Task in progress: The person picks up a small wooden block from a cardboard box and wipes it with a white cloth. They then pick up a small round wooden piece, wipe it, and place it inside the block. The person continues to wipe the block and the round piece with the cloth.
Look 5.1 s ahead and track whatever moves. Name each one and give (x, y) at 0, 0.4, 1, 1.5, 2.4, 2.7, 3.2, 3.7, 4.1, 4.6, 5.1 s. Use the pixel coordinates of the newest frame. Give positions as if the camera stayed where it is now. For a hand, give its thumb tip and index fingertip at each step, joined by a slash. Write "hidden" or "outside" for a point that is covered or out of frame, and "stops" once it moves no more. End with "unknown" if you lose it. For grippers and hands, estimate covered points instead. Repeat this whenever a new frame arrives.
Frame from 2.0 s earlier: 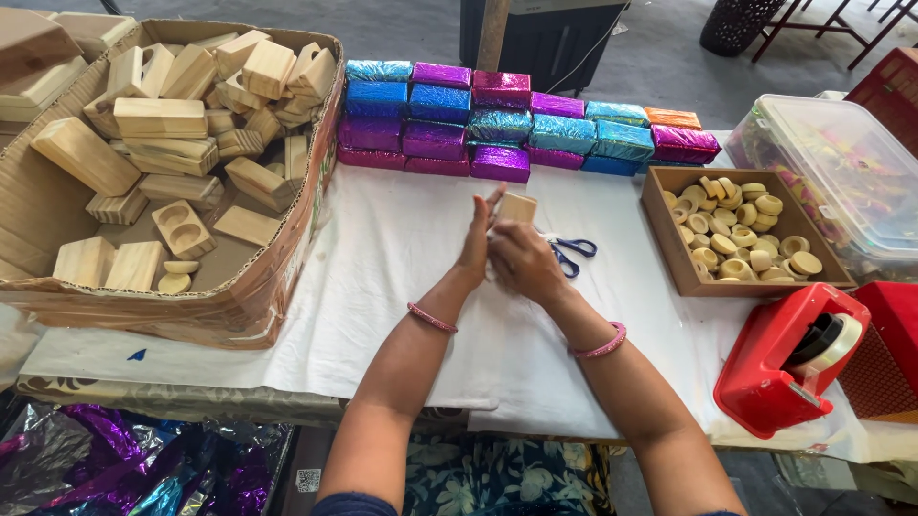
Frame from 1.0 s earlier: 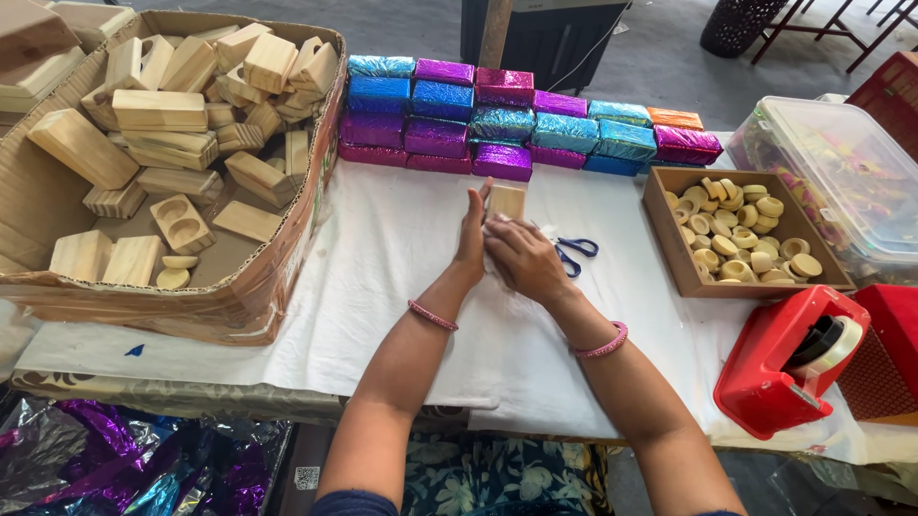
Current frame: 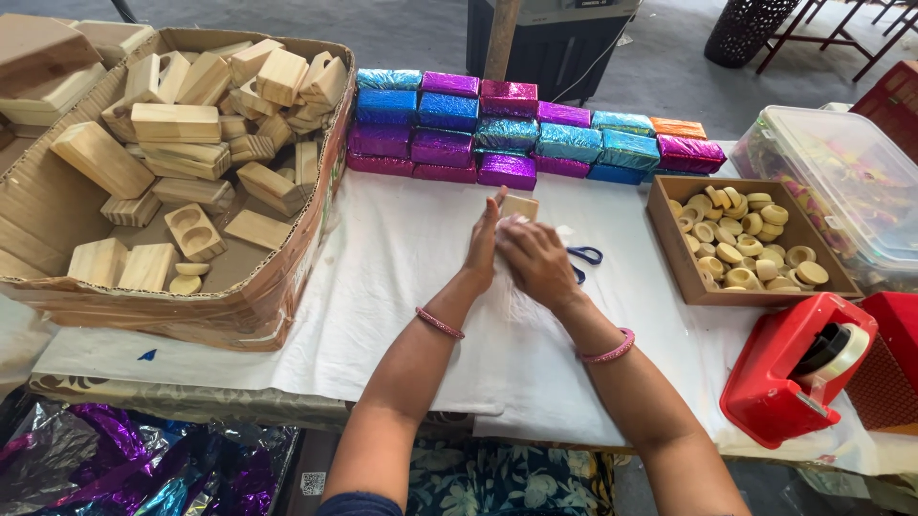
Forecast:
rectangular wooden block: (514, 225) (507, 224) (497, 215) (516, 245) (506, 244) (510, 245) stops
small white cloth: (515, 238) (528, 235) (515, 234) (545, 226) (541, 232) (541, 231) (540, 224) (542, 226) (549, 240) (546, 227) (546, 227)
left hand: (488, 200)/(506, 187) (498, 206)/(501, 185) (493, 203)/(497, 187) (524, 224)/(534, 222) (513, 218)/(523, 224) (516, 218)/(527, 224) (526, 229)/(532, 232) (523, 225)/(524, 214) stops
right hand: (505, 252)/(500, 237) (532, 225)/(534, 215) (520, 237)/(517, 229) (549, 217)/(541, 208) (529, 223)/(533, 210) (533, 220)/(535, 206) (532, 221)/(527, 209) (528, 220)/(534, 205) (550, 212)/(534, 210) (532, 220)/(533, 212) (533, 219)/(529, 212)

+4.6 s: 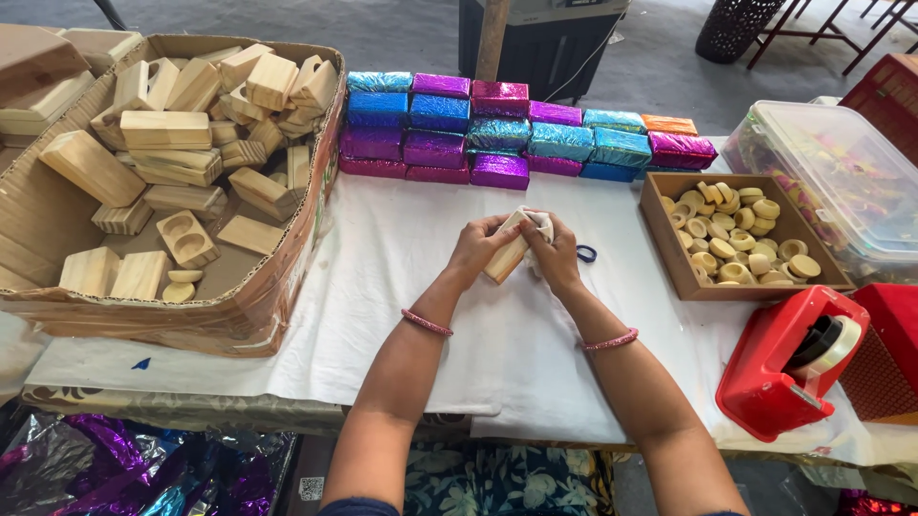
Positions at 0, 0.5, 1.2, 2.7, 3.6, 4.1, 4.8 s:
small white cloth: (538, 228) (538, 227) (537, 228) (507, 224) (537, 229) (543, 227) (520, 222)
left hand: (517, 228)/(518, 217) (518, 226)/(518, 218) (516, 232)/(515, 222) (479, 203)/(496, 199) (533, 237)/(526, 215) (540, 242)/(525, 217) (489, 208)/(502, 203)
right hand: (524, 221)/(524, 213) (525, 220)/(521, 213) (523, 225)/(522, 212) (495, 245)/(499, 217) (543, 220)/(539, 212) (542, 219)/(536, 215) (510, 247)/(506, 213)

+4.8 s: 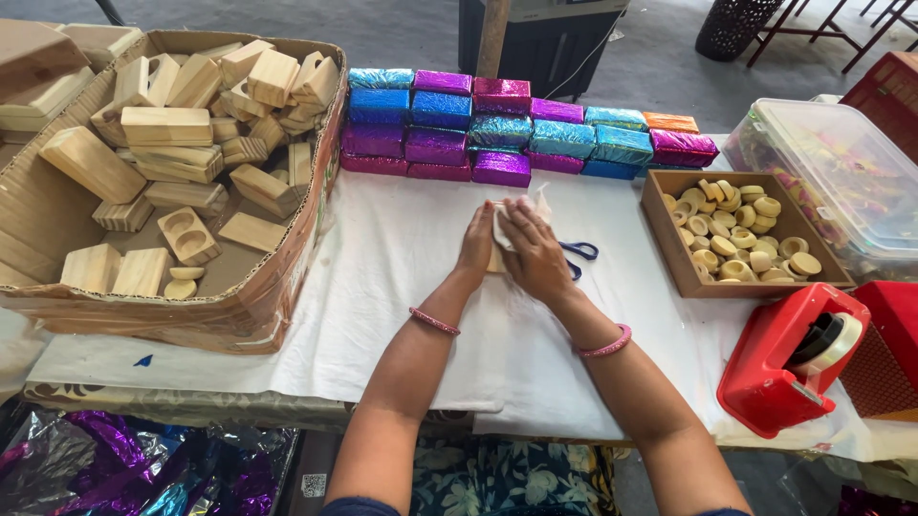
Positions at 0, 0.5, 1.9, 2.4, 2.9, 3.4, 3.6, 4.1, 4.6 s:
rectangular wooden block: (498, 239) (493, 227) (497, 222) (500, 221) (504, 223) (514, 237) stops
small white cloth: (519, 218) (513, 245) (562, 224) stops
left hand: (488, 204)/(501, 200) (467, 198)/(491, 200) (470, 193)/(494, 190) (474, 190)/(493, 192) (482, 191)/(492, 193) (510, 216)/(500, 202) (525, 209)/(513, 190) (522, 215)/(516, 209) (516, 209)/(513, 206)
right hand: (508, 244)/(505, 209) (494, 277)/(497, 263) (609, 199)/(628, 175) (615, 187)/(666, 131) (620, 177)/(668, 125) (548, 203)/(575, 169) (557, 201)/(571, 172) (557, 199)/(565, 174) (528, 208)/(532, 198)

